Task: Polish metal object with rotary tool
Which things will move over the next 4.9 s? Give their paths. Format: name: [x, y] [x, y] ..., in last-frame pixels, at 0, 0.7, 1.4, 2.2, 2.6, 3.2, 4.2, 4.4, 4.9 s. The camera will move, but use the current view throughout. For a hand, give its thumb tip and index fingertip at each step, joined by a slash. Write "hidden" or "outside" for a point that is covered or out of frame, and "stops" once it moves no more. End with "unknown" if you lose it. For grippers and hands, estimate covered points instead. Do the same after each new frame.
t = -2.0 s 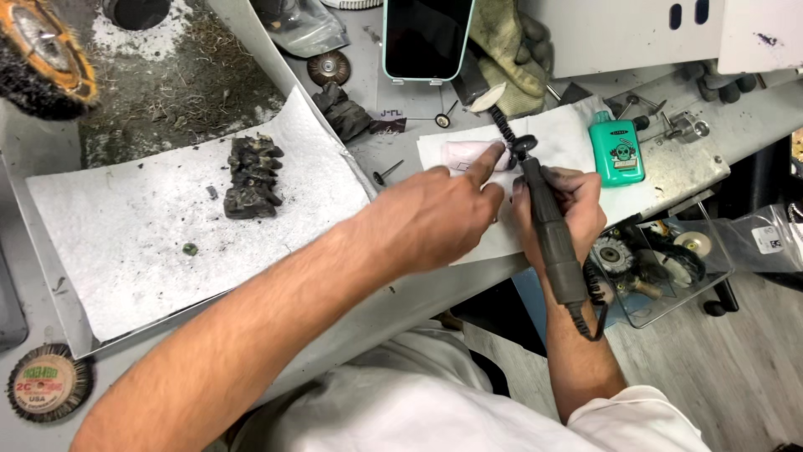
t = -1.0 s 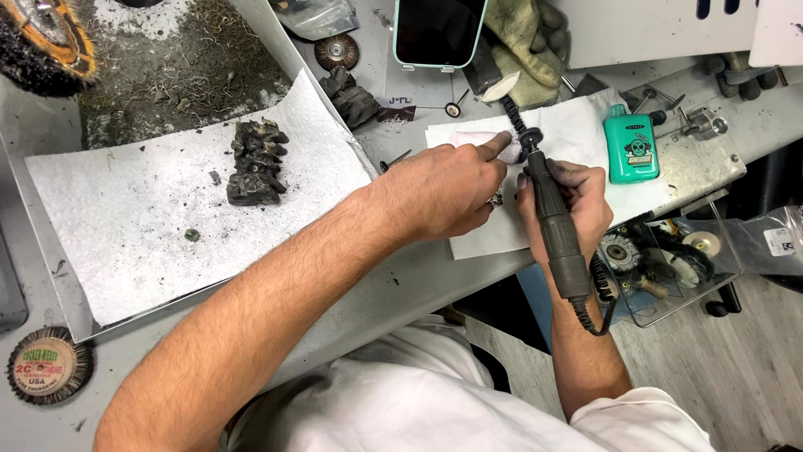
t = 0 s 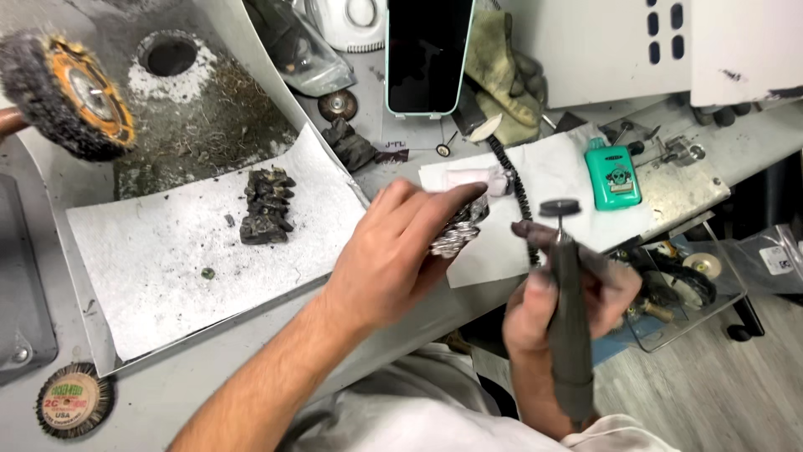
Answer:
dark grey handheld rotary tool: [570, 316] [487, 161] [482, 158] stops
shiny ornate silver metal piece: [459, 229] [330, 267] [328, 301] [320, 310] [322, 307] [319, 308] [315, 309] stops
left hand: [443, 239]/[470, 184] [349, 279]/[336, 263] [348, 313]/[335, 291] [342, 319]/[330, 295] [344, 316]/[330, 297] [341, 319]/[329, 295] [336, 317]/[324, 296] stops
right hand: [543, 276]/[584, 260] [459, 122]/[449, 107] [454, 121]/[450, 105] [454, 111]/[453, 98] stops

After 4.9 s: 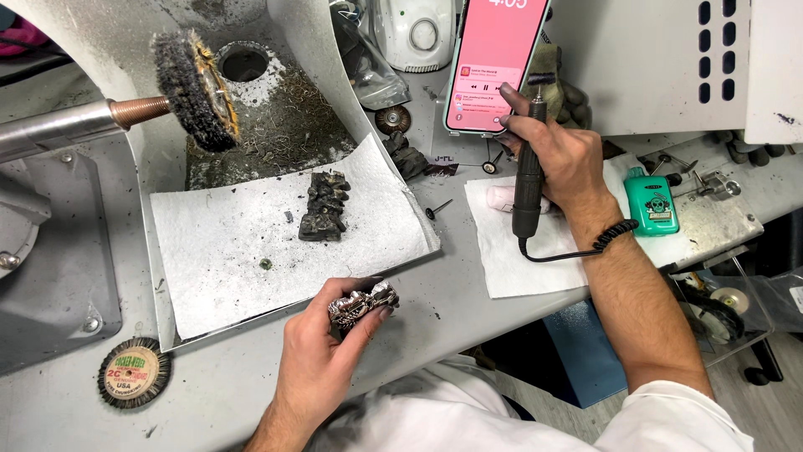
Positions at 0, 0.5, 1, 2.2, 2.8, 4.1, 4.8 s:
dark grey handheld rotary tool: [529, 169] [529, 171] [589, 244] [473, 352] [451, 363] [451, 362] [463, 359]
shiny ornate silver metal piece: [363, 304] [363, 303] [355, 310] [342, 275] [332, 283] stops
left hand: [383, 313]/[371, 292] [383, 313]/[372, 292] [355, 311]/[354, 271] [369, 269]/[342, 239] [356, 272]/[329, 245] [354, 273]/[334, 241] [354, 268]/[331, 239]
right hand: [505, 125]/[511, 114] [502, 126]/[511, 115] [554, 149]/[552, 142] [415, 292]/[458, 273] [399, 299]/[432, 282] [396, 303]/[426, 284] [400, 295]/[430, 281]

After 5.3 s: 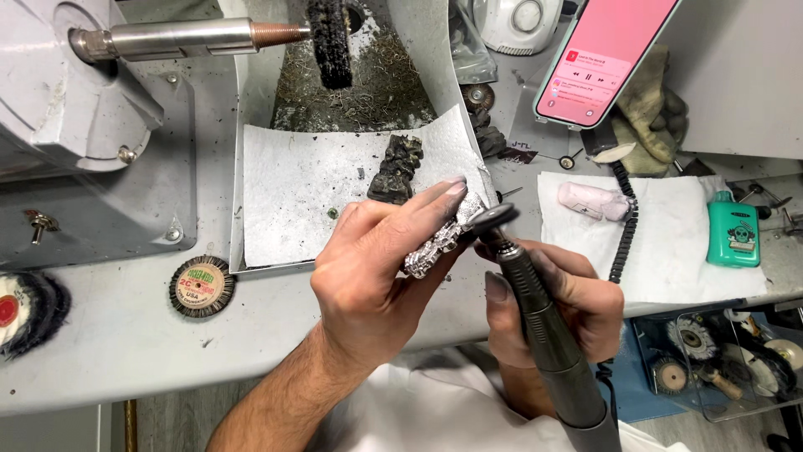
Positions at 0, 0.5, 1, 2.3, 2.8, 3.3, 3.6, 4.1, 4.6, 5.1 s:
dark grey handheld rotary tool: [550, 339] [533, 341] [532, 339] [522, 337] [521, 335] [543, 346] [602, 329] [607, 305] [575, 240] [556, 211]
shiny ornate silver metal piece: [435, 246] [432, 244] [430, 242] [426, 241] [425, 240] [423, 232] [424, 229] [424, 227] [413, 212] [414, 219]
left hand: [456, 234]/[450, 197] [445, 233]/[443, 197] [451, 232]/[442, 196] [448, 226]/[436, 193] [447, 226]/[436, 193] [457, 231]/[434, 190] [453, 254]/[438, 220] [436, 218]/[469, 215] [426, 202]/[454, 221] [418, 224]/[397, 181]
right hand: [497, 279]/[542, 269] [477, 274]/[521, 244] [476, 277]/[508, 231] [470, 271]/[512, 256] [469, 270]/[512, 259] [495, 286]/[541, 273] [580, 277]/[625, 280] [567, 260]/[602, 242] [573, 245]/[557, 206] [589, 220]/[524, 215]

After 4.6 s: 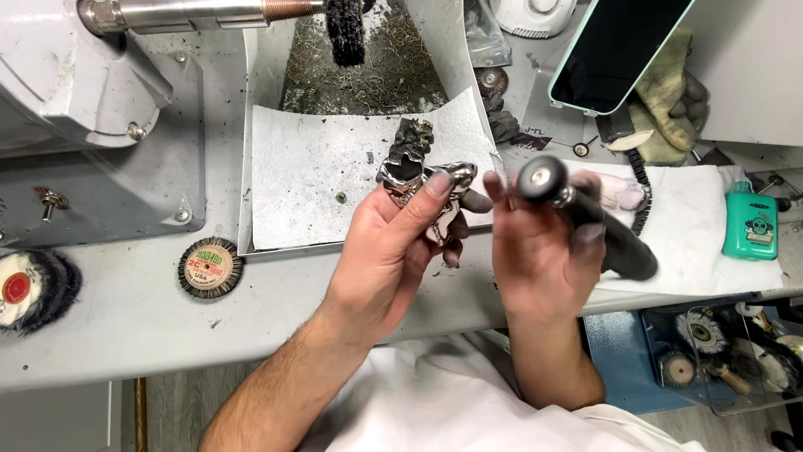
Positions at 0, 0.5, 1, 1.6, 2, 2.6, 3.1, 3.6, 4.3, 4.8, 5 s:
dark grey handheld rotary tool: [596, 226] [577, 195] [567, 188] [575, 205] [578, 204] [578, 216] [584, 226] [590, 230] stops
shiny ornate silver metal piece: [429, 193] [429, 203] [440, 225] [454, 232] [453, 229] [449, 238] [456, 243] stops
left hand: [444, 183]/[471, 204] [433, 207]/[411, 164] [436, 216]/[448, 180] [454, 220]/[459, 195] [449, 216]/[454, 191] [445, 219]/[461, 196] [449, 226]/[467, 198] stops
right hand: [594, 231]/[578, 190] [611, 205]/[543, 200] [550, 200]/[526, 177] [545, 214]/[539, 190] [560, 217]/[544, 192] [549, 224]/[541, 201] [545, 226]/[544, 209] stops

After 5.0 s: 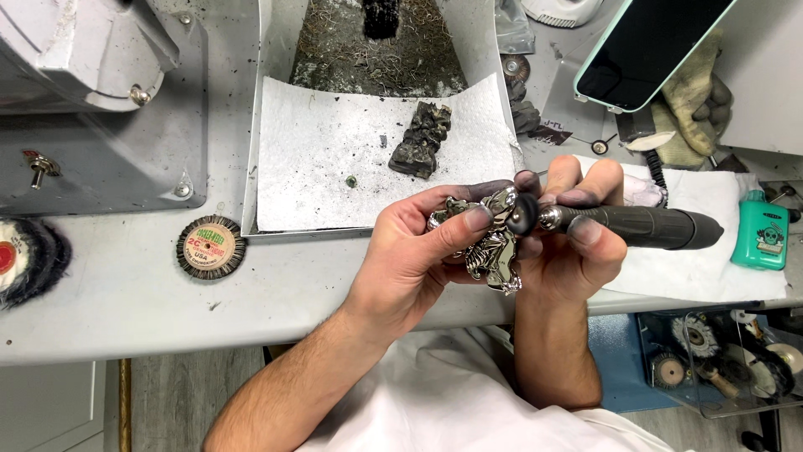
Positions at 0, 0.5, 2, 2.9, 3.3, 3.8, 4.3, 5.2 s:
dark grey handheld rotary tool: [630, 226] [630, 226] [632, 228] [618, 210] [620, 215] [630, 225] [656, 261] [591, 287]
shiny ornate silver metal piece: [484, 237] [484, 239] [483, 240] [483, 241] [488, 244] [495, 254] [484, 244] [471, 225]
left hand: [479, 220]/[492, 196] [479, 219]/[492, 196] [480, 224]/[490, 200] [477, 225]/[488, 197] [481, 239]/[490, 201] [477, 255]/[494, 208] [475, 267]/[479, 211] [499, 280]/[466, 183]
right hand: [576, 220]/[574, 208] [579, 222]/[572, 206] [576, 226]/[575, 210] [613, 218]/[579, 206] [615, 226]/[582, 213] [629, 238]/[593, 222] [645, 267]/[635, 233] [500, 217]/[552, 209]

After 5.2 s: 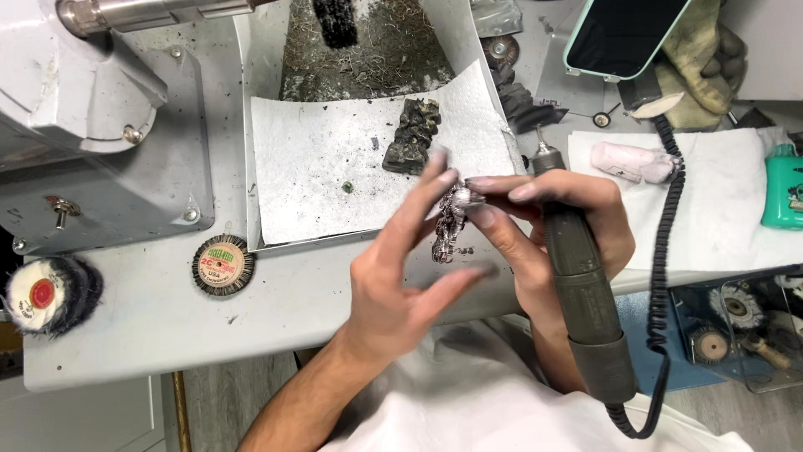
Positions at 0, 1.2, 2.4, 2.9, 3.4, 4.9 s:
dark grey handheld rotary tool: [578, 270] [643, 289] [561, 303] [585, 260] [591, 241] [552, 303]
shiny ornate silver metal piece: [452, 218] [457, 222] [426, 204] [412, 200] [413, 207] [434, 219]
left hand: [488, 271]/[441, 177] [409, 234]/[459, 181] [406, 192]/[441, 202] [402, 182]/[437, 188] [405, 194]/[435, 198] [426, 243]/[418, 212]
right hand: [481, 207]/[532, 194] [617, 275]/[560, 197] [497, 232]/[531, 202] [517, 204]/[566, 195] [525, 218]/[556, 191] [495, 265]/[525, 233]

